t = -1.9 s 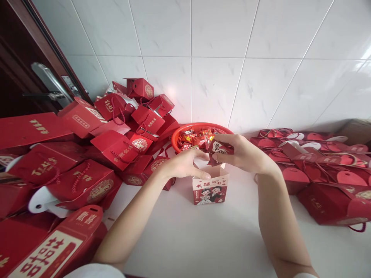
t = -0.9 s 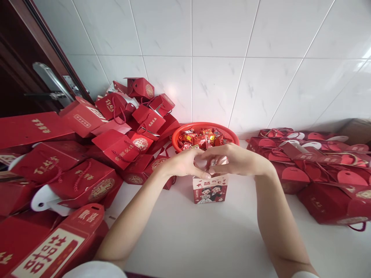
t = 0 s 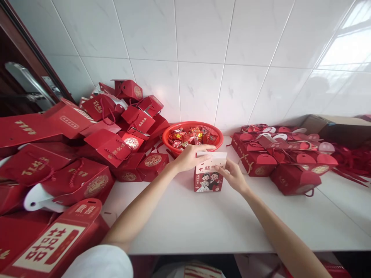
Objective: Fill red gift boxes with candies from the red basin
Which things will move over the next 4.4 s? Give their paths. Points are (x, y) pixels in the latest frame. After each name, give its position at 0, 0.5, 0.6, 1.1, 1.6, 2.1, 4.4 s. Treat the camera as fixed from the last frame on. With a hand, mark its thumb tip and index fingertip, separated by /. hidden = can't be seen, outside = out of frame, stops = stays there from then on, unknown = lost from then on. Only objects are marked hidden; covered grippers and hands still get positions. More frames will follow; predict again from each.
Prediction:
red gift box with cartoon wedding couple: (209, 175) (213, 184) (212, 184) (215, 187) (217, 186) (219, 187) hidden
left hand: (211, 157)/(215, 148) (206, 163)/(205, 156) (204, 162)/(205, 160) (205, 168)/(205, 165) (208, 165)/(207, 171) (210, 164)/(206, 173) (168, 160)/(157, 143)
right hand: (214, 166)/(213, 161) (219, 169)/(215, 167) (222, 167)/(215, 167) (223, 164)/(222, 169) (227, 164)/(226, 169) (227, 162)/(227, 168) (278, 149)/(277, 148)

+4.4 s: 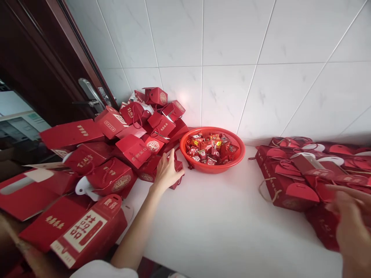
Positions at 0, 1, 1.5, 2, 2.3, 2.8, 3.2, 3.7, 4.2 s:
red gift box with gold emblem and cord handles: (170, 171) (210, 189) (209, 194) (213, 206) (215, 209) (217, 209) (216, 207) (211, 199) (210, 195)
left hand: (182, 168)/(174, 149) (207, 197)/(210, 173) (203, 174)/(199, 165) (210, 210)/(202, 173) (212, 211)/(201, 175) (213, 213)/(203, 178) (218, 210)/(223, 193) (212, 216)/(215, 182) (206, 201)/(215, 190)
right hand: (323, 189)/(322, 185) (214, 181)/(214, 168) (224, 180)/(212, 178) (207, 186)/(211, 176) (210, 199)/(210, 178) (234, 205)/(218, 184) (235, 212)/(220, 182) (227, 200)/(213, 174) (226, 192)/(214, 171)

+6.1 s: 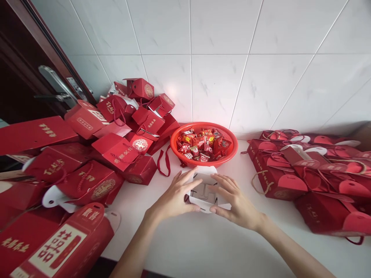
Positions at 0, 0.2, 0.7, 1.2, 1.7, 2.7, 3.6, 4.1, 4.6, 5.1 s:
handful of red wrapped candies: hidden hidden hidden hidden hidden hidden (209, 136) (214, 136) (224, 135) (226, 136)
left hand: (198, 210)/(204, 182) (199, 223)/(205, 186) (200, 162)/(200, 159) (201, 165)/(208, 159) (198, 164)/(208, 162) unknown
right hand: (210, 209)/(208, 188) (216, 195)/(211, 180) (213, 141)/(211, 143) (218, 142)/(215, 144) (230, 171)/(234, 162) (232, 164)/(230, 159) (205, 141)/(210, 138) (213, 134)/(217, 136) (226, 133)/(227, 135) (228, 131)/(228, 133)

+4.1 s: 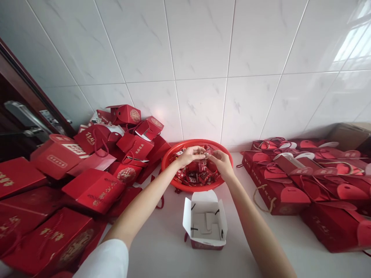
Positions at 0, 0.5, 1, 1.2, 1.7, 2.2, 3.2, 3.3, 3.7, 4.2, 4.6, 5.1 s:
handful of red wrapped candies: (208, 155) (218, 153) (220, 154) (219, 153) (219, 154) (219, 154) (213, 154) stops
left hand: (207, 157)/(207, 153) (200, 180)/(202, 175) (200, 174)/(201, 171) (200, 172)/(198, 171) (203, 165)/(204, 162) (203, 167)/(205, 166) (207, 154)/(209, 147) (201, 152)/(204, 145) (189, 174)/(195, 173) (192, 182)/(192, 179) (204, 165)/(201, 165) (195, 185)/(196, 181)
right hand: (207, 153)/(211, 155) (220, 150)/(221, 153) (221, 149)/(221, 150) (221, 149)/(221, 150) (220, 149)/(220, 151) (219, 148)/(219, 151) (210, 152)/(212, 152) (211, 151)/(214, 153) (211, 154)/(214, 154) (210, 156)/(214, 156) (211, 151)/(211, 152) (211, 152)/(212, 150)

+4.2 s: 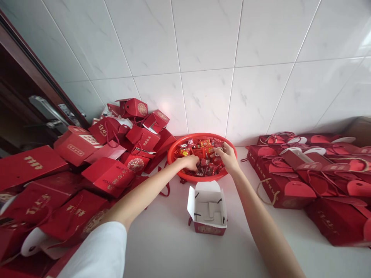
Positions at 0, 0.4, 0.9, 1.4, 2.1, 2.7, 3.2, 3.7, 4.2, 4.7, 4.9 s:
handful of red wrapped candies: (217, 148) (219, 147) (219, 147) (218, 147) (218, 147) (217, 147) (218, 148) (220, 149) (230, 147) (222, 179) (215, 182)
orange-red wrapped candy: hidden hidden hidden hidden hidden hidden hidden (185, 150) (212, 152) (212, 221) (212, 221)
left hand: (196, 173)/(196, 171) (208, 157)/(205, 157) (199, 175)/(200, 173) unknown
right hand: (214, 148)/(218, 148) (216, 143)/(216, 145) (215, 145)/(216, 143) (213, 146)/(215, 144) (214, 146)/(216, 144) (214, 146)/(214, 144) (215, 145)/(215, 143) (215, 146)/(215, 143) (227, 141)/(224, 139) (215, 191)/(221, 186) (209, 193)/(217, 188)

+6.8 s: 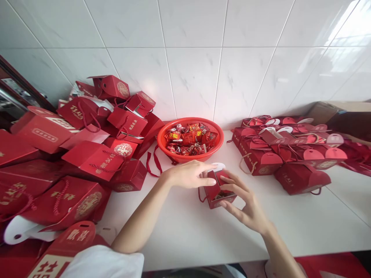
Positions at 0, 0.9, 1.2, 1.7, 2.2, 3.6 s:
red gift box with gold emblem and cord handles: (220, 190) (219, 184) (219, 182) (216, 180) (216, 180) (219, 176)
left hand: (215, 182)/(223, 169) (219, 171)/(218, 177) (219, 183)/(218, 176) (215, 180)/(216, 170) (214, 181)/(215, 170) (225, 180)/(218, 149)
right hand: (221, 201)/(219, 190) (223, 179)/(228, 170) (227, 170)/(224, 167) (227, 169)/(226, 171) (230, 164)/(232, 171) (220, 160)/(224, 166)

